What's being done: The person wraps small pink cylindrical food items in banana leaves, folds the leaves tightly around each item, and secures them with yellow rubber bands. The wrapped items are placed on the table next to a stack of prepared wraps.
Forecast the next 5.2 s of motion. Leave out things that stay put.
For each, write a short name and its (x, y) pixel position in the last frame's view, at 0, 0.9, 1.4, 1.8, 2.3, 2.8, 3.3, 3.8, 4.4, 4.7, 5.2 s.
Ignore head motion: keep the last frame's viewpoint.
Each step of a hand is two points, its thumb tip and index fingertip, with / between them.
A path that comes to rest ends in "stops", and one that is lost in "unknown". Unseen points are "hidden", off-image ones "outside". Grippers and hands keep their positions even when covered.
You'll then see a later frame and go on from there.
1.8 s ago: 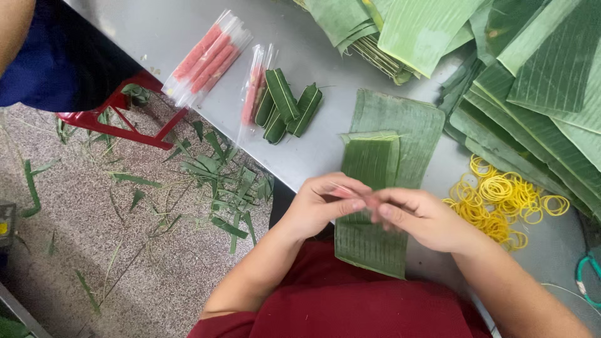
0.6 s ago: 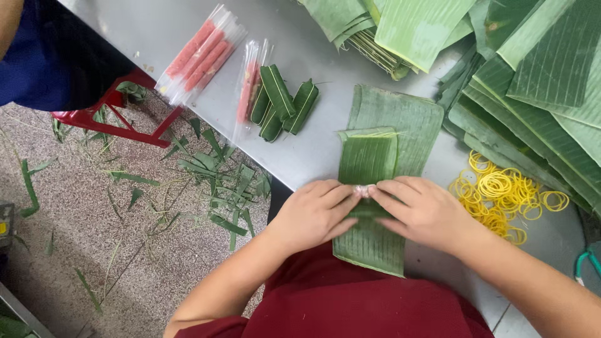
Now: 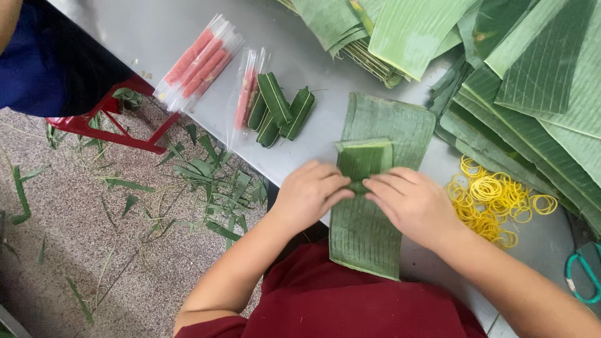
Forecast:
folded green banana leaf wrapper: (364, 169) (370, 200) (375, 202) (373, 197) (378, 193) (380, 177) (384, 152) (382, 147) (359, 180) (374, 179) (388, 217)
left hand: (350, 193)/(345, 180) (356, 254)/(365, 238) (365, 205)/(364, 196) (362, 229)/(367, 213) (366, 206)/(366, 194) (372, 187)/(368, 173) (375, 163)/(375, 143) (384, 161)/(382, 131) (382, 188)/(375, 164) (390, 201)/(385, 154) (387, 261)/(377, 168)
right hand: (376, 202)/(366, 182) (378, 253)/(370, 214) (381, 228)/(380, 207) (379, 226)/(379, 205) (379, 214)/(386, 197) (384, 188)/(391, 173) (391, 169)/(393, 150) (400, 165)/(401, 137) (389, 211)/(390, 176) (375, 226)/(375, 182) (395, 252)/(387, 194)

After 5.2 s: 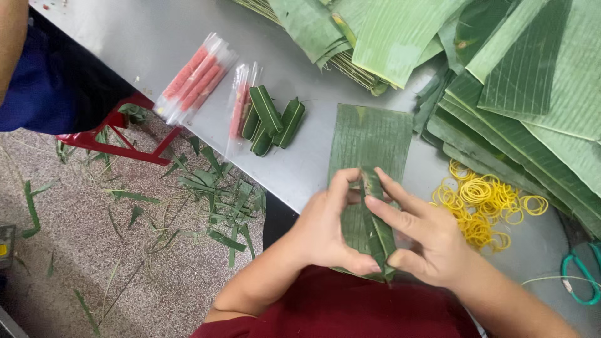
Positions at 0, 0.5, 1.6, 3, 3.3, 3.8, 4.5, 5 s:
folded green banana leaf wrapper: (376, 223) (385, 248) (390, 229) (360, 201) (351, 206) (337, 213) (370, 205) (334, 181)
yellow rubber band: hidden hidden hidden (383, 211) (400, 205) (467, 163) (374, 198) (356, 204)
left hand: (377, 267)/(365, 176) (378, 265)/(395, 213) (377, 250)/(395, 209) (341, 234)/(382, 174) (333, 241)/(368, 174) (313, 245)/(371, 180) (371, 241)/(363, 166) (326, 199)/(353, 159)
right hand: (382, 258)/(373, 201) (383, 260)/(377, 248) (405, 219)/(396, 211) (397, 209)/(399, 206) (404, 197)/(402, 197) (431, 181)/(423, 186) (390, 229)/(384, 221) (364, 244)/(369, 227)

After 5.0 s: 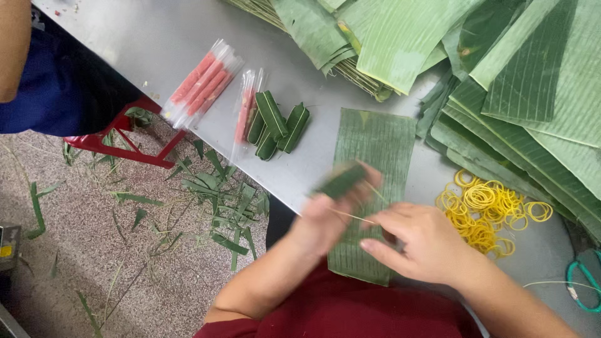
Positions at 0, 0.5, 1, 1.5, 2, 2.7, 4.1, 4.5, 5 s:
folded green banana leaf wrapper: (340, 183) (371, 222) (378, 215) (297, 172) (252, 113) (243, 107) stops
pale green banana leaf piece: (401, 38) (401, 38) (401, 38) (401, 38) (406, 33) (382, 154) (369, 234) (374, 209) (370, 185)
pink food stick in plastic sleeve: (243, 115) (243, 115) (243, 115) (243, 115) (243, 115) (243, 115) (243, 115) (243, 115) (243, 101)
yellow rubber band: (362, 207) (378, 218) (390, 225) (302, 172) (256, 113) (245, 107) stops
left hand: (333, 201)/(359, 162) (391, 239)/(353, 190) (391, 255)/(385, 170) (312, 207)/(294, 127) (259, 136)/(238, 95) (361, 174)/(375, 173) (379, 219)/(384, 211) (369, 214)/(359, 206) (244, 107)/(237, 105)
right hand: (369, 246)/(373, 230) (385, 214)/(375, 174) (392, 227)/(376, 191) (389, 141)/(373, 146) (428, 87)/(423, 82) (400, 172)/(383, 166) (384, 208)/(392, 189) (385, 213)/(377, 196) (362, 232)/(344, 218)

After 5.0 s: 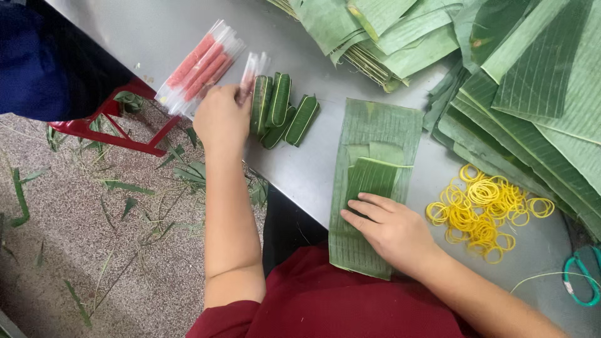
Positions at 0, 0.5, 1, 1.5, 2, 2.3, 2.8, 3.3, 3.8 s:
long rectangular banana leaf wrapper: (374, 188) (374, 188) (374, 188) (374, 188) (374, 188) (374, 188) (380, 187) (377, 165) (380, 156)
pale green banana leaf piece: (374, 180) (375, 181) (377, 184) (377, 184) (381, 176) (379, 176) (375, 202) (380, 199) (381, 187)
pink food stick in plastic sleeve: (245, 89) (262, 138) (368, 198) (377, 202) hidden hidden hidden hidden hidden
left hand: (246, 96)/(238, 94) (290, 152)/(273, 125) (342, 190)/(344, 187) (358, 211)/(361, 197) (362, 212)/(367, 196) (365, 203)/(366, 185) (354, 265)/(366, 251) (370, 206)/(371, 199) (369, 206)/(366, 193)
right hand: (364, 228)/(346, 213) (360, 227)/(357, 187) (399, 208)/(395, 218) (383, 216)/(387, 206) (383, 216)/(382, 198) (383, 207)/(383, 189) (376, 231)/(372, 209) (383, 225)/(382, 208) (380, 212)/(382, 196)

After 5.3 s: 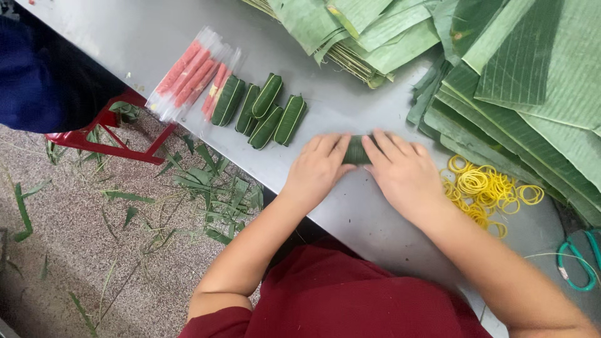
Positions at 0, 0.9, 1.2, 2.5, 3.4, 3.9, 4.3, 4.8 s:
long rectangular banana leaf wrapper: (357, 150) (365, 209) (380, 211) (382, 222) (395, 232) (383, 221) (363, 216) (369, 189)
yellow rubber band: hidden hidden hidden hidden hidden (487, 185) (397, 214) (369, 190)
left hand: (352, 168)/(349, 137) (366, 210)/(378, 188) (371, 257)/(370, 161) (375, 264)/(380, 189) (396, 264)/(390, 194) (381, 263)/(377, 180) (349, 263)/(386, 179) (368, 229)/(360, 157)
right hand: (374, 171)/(369, 143) (371, 247)/(372, 198) (384, 250)/(390, 191) (389, 196)/(379, 184) (426, 200)/(417, 187) (472, 179)/(478, 179) (413, 195)/(412, 206) (383, 235)/(386, 230)

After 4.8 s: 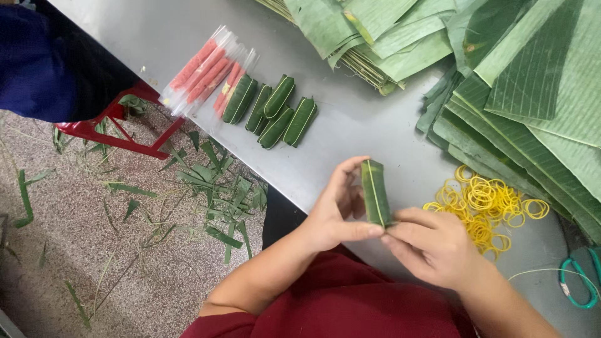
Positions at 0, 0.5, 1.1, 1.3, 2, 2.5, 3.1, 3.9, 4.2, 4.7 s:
long rectangular banana leaf wrapper: (376, 193) (348, 196) (389, 196) (393, 229) (280, 121) (288, 132) stops
yellow rubber band: (377, 195) (363, 210) (405, 209) (409, 228) (281, 123) (284, 134) stops
banana leaf with dark ribbed face: (533, 66) (533, 66) (533, 66) (533, 66) (539, 65) (532, 41) (396, 88) (410, 104) (386, 66) (509, 111)
torn banana leaf strip: hidden hidden hidden hidden hidden hidden (326, 132) (327, 151) (294, 143) (202, 152)
left hand: (373, 234)/(366, 162) (372, 218)/(317, 161) (394, 234)/(378, 154) (383, 269)/(406, 186) (273, 156)/(266, 105) (336, 168)/(347, 137) (350, 172)/(359, 157) (360, 175)/(356, 172) (315, 139)/(319, 138) (206, 143)/(209, 131)
right hand: (387, 240)/(390, 235) (460, 242)/(398, 214) (401, 233)/(389, 190) (415, 209)/(398, 192) (504, 129)/(554, 101) (504, 92)/(499, 79) (410, 166)/(386, 168) (394, 188)/(390, 182) (460, 177)/(462, 196) (532, 180)/(507, 186)

